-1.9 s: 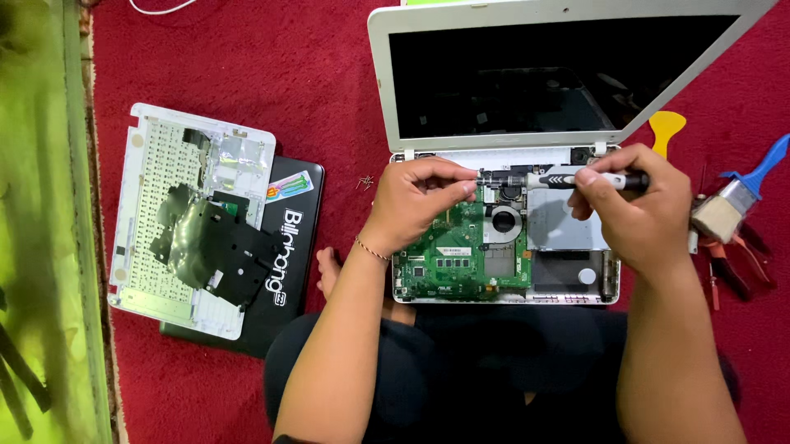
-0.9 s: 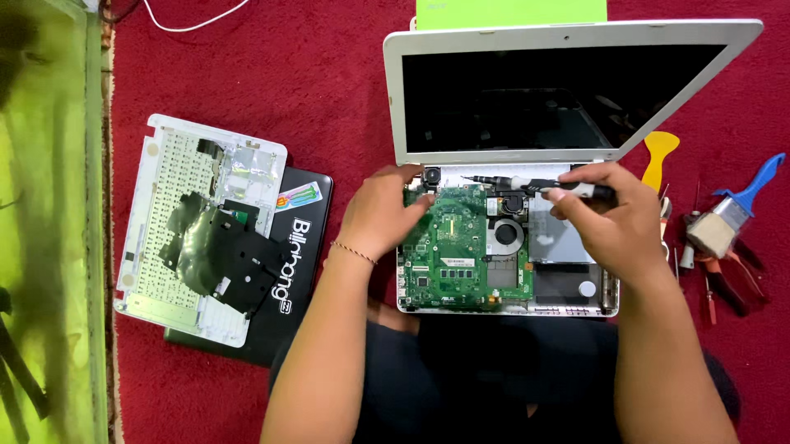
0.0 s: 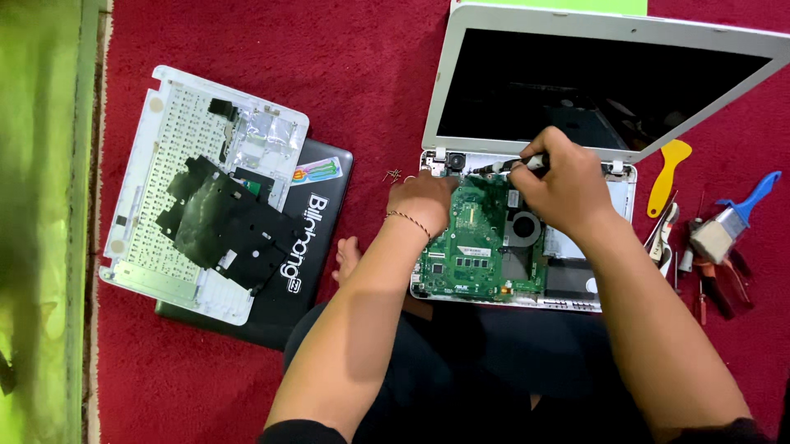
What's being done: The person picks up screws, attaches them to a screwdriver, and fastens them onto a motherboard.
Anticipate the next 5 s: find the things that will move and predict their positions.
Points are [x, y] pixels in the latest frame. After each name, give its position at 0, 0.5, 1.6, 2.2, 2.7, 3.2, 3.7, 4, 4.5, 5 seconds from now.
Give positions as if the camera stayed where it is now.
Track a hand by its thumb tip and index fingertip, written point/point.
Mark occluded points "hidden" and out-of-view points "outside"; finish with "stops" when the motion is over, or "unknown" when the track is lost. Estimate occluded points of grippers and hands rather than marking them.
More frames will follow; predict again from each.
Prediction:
black and silver screwdriver: [513, 165] [506, 166] [493, 166] [478, 168] [473, 162] [471, 162] [471, 160] [475, 171] stops
left hand: [436, 205]/[459, 189] [437, 204]/[460, 192] [438, 197]/[462, 185] [469, 180]/[473, 147] [476, 171]/[483, 130] [489, 178]/[496, 134] [481, 172]/[493, 136] [414, 171]/[424, 144] [388, 186]/[383, 187] [384, 180]/[386, 181]
right hand: [520, 168]/[525, 158] [513, 168]/[519, 159] [498, 167]/[501, 157] [490, 167]/[507, 158] [483, 160]/[493, 132] [497, 158]/[503, 133] [495, 160]/[496, 135] [491, 171]/[500, 146] [487, 169]/[500, 148] [483, 167]/[504, 153]

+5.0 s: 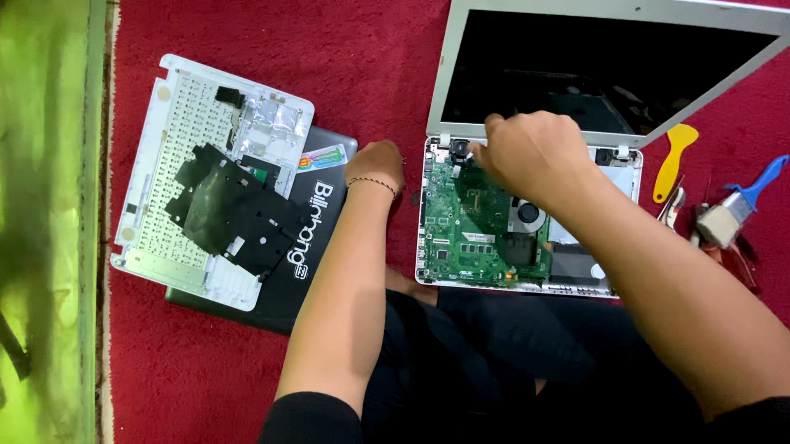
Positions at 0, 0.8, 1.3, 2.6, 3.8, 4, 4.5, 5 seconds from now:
black and silver screwdriver: [473, 153] [481, 147] [481, 147] [482, 150] [479, 153] [533, 157] [603, 169] [611, 170]
left hand: [387, 164]/[389, 166] [397, 160]/[398, 163] [414, 170]/[403, 167] [447, 180]/[444, 186] [452, 170]/[450, 175] [454, 161]/[454, 164] [495, 151]/[497, 153] [513, 151]/[512, 151]
right hand: [485, 148]/[506, 134] [478, 150]/[500, 124] [480, 153]/[503, 129] [483, 154]/[499, 125] [491, 151]/[514, 143] [527, 172]/[547, 162] [607, 166]/[633, 163] [618, 164]/[649, 165]

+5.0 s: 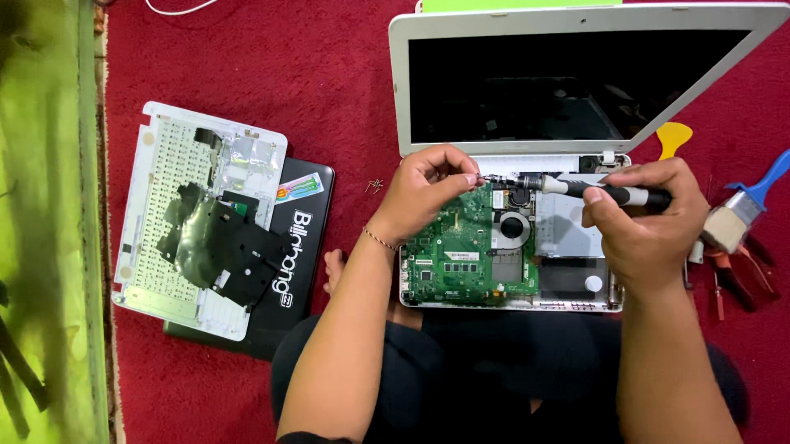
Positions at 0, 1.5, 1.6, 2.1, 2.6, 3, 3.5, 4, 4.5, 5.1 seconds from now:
black and silver screwdriver: [580, 190] [585, 193] [583, 193] [556, 196] [465, 203] [452, 202] [452, 202] [411, 196] [407, 184] [414, 177]
small metal screw: [480, 179] [483, 179] [482, 179] [475, 185] [419, 202] [409, 203] [411, 203] hidden hidden hidden
left hand: [475, 177]/[474, 177] [476, 180]/[477, 183] [477, 180]/[476, 182] [423, 176]/[426, 179] [396, 207]/[401, 199] [382, 196]/[392, 199] [380, 195]/[391, 200] [395, 204]/[412, 193] [408, 195]/[423, 186] [418, 190]/[432, 182]
right hand: [586, 183]/[619, 183] [591, 186]/[626, 188] [590, 188]/[623, 188] [560, 192]/[588, 186] [466, 204]/[475, 199] [449, 201]/[457, 196] [449, 201]/[456, 198] [423, 200]/[433, 191] [415, 187]/[430, 179] [425, 188]/[437, 167]

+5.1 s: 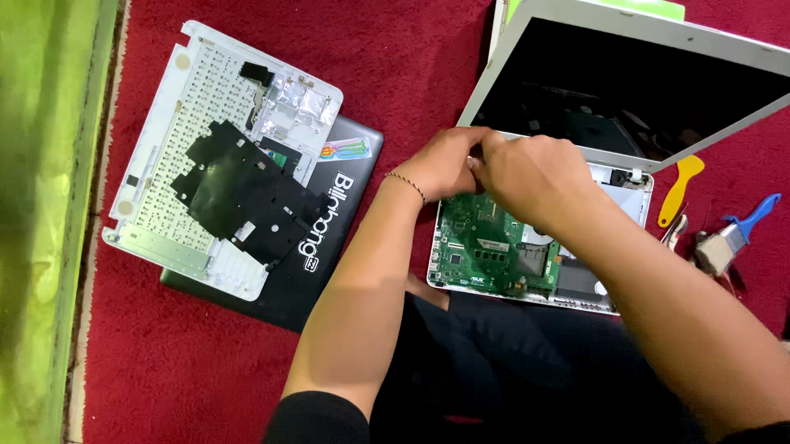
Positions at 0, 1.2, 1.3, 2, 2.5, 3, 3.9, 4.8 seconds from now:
black and silver screwdriver: [474, 155] [476, 160] [477, 163] [479, 165] [478, 170] [478, 162] [475, 168] [536, 191]
left hand: [474, 169]/[488, 165] [437, 176]/[458, 144] [413, 162]/[418, 140] [423, 164]/[419, 167] [418, 160]/[419, 165] [420, 157]/[419, 163] [435, 163]/[431, 170] [470, 139]/[474, 134]
right hand: [488, 168]/[500, 150] [485, 165]/[504, 161] [474, 179]/[491, 154] [469, 182]/[492, 155] [471, 182]/[490, 160] [471, 174]/[490, 155] [473, 175]/[493, 160] [532, 205]/[546, 189]

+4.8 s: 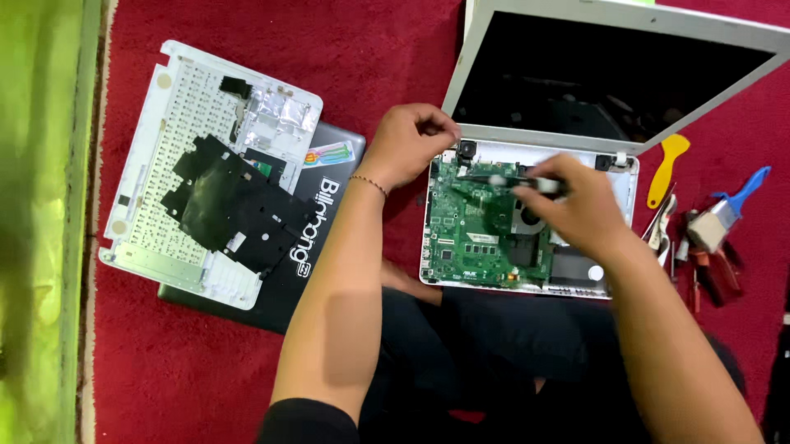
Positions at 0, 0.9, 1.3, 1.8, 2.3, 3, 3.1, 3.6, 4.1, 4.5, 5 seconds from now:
black and silver screwdriver: [518, 183] [613, 179] [621, 181] [620, 185] [622, 190] [588, 198] [588, 197] [589, 195] [593, 192] [590, 193] [578, 196]
small metal screw: [458, 139] [543, 156] [544, 159] [545, 163] [546, 169] [536, 191] [536, 191] hidden hidden hidden hidden
left hand: [448, 136]/[453, 130] [537, 159]/[539, 153] [538, 162]/[541, 156] [540, 164]/[542, 158] [540, 170]/[542, 164] [486, 208]/[516, 186] [491, 206]/[517, 183] [492, 216]/[514, 186] [491, 219]/[515, 186] [493, 220]/[515, 185] [497, 215]/[519, 182]
right hand: [515, 197]/[528, 179] [617, 176]/[644, 176] [628, 178]/[657, 181] [626, 182]/[656, 182] [626, 186]/[654, 185] [583, 204]/[598, 197] [579, 201]/[595, 194] [580, 200]/[597, 194] [592, 197]/[606, 189] [584, 197]/[600, 191] [573, 201]/[589, 193]

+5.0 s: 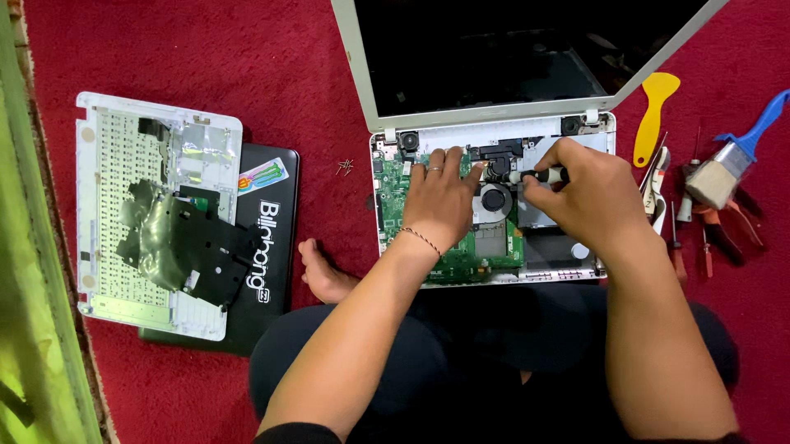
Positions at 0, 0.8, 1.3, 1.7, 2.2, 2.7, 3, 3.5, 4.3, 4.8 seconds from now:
black and silver screwdriver: [533, 176] [528, 179] [513, 175] [511, 168] [507, 171] [517, 171] [516, 169] [513, 176] [546, 156] [590, 166]
left hand: [462, 204]/[480, 163] [465, 200]/[478, 172] [476, 194]/[480, 162] [521, 198]/[513, 132] [505, 193]/[501, 113] [510, 183]/[506, 118] [489, 171]/[498, 122] [342, 181]/[330, 175] [388, 172]/[381, 171] [481, 174]/[473, 169]
right hand: [528, 183]/[545, 171] [527, 184]/[534, 172] [509, 188]/[527, 157] [510, 172]/[543, 175] [505, 190]/[526, 167] [508, 171]/[538, 157] [505, 174]/[537, 145] [504, 181]/[541, 170] [533, 174]/[554, 161] [591, 160]/[627, 153]

